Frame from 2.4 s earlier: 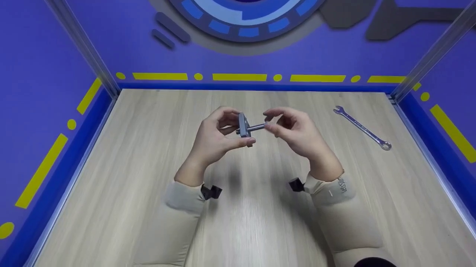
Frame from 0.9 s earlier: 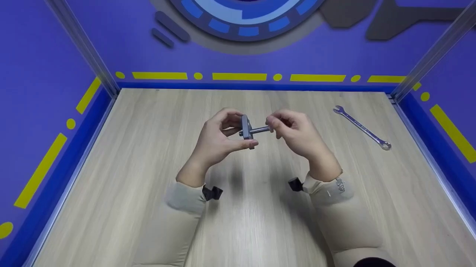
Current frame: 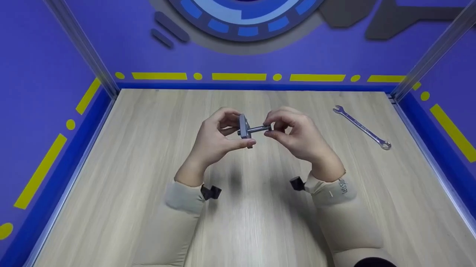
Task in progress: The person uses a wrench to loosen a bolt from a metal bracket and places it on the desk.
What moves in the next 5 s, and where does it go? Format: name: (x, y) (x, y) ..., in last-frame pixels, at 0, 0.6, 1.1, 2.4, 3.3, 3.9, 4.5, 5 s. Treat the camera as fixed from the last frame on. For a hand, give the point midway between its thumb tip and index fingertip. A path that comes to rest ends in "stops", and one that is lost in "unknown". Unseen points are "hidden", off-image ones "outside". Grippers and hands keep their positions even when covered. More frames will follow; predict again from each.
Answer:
right hand: (267, 132) (272, 133) (267, 131) (266, 131) (270, 131) (276, 127) (267, 130) (268, 127)

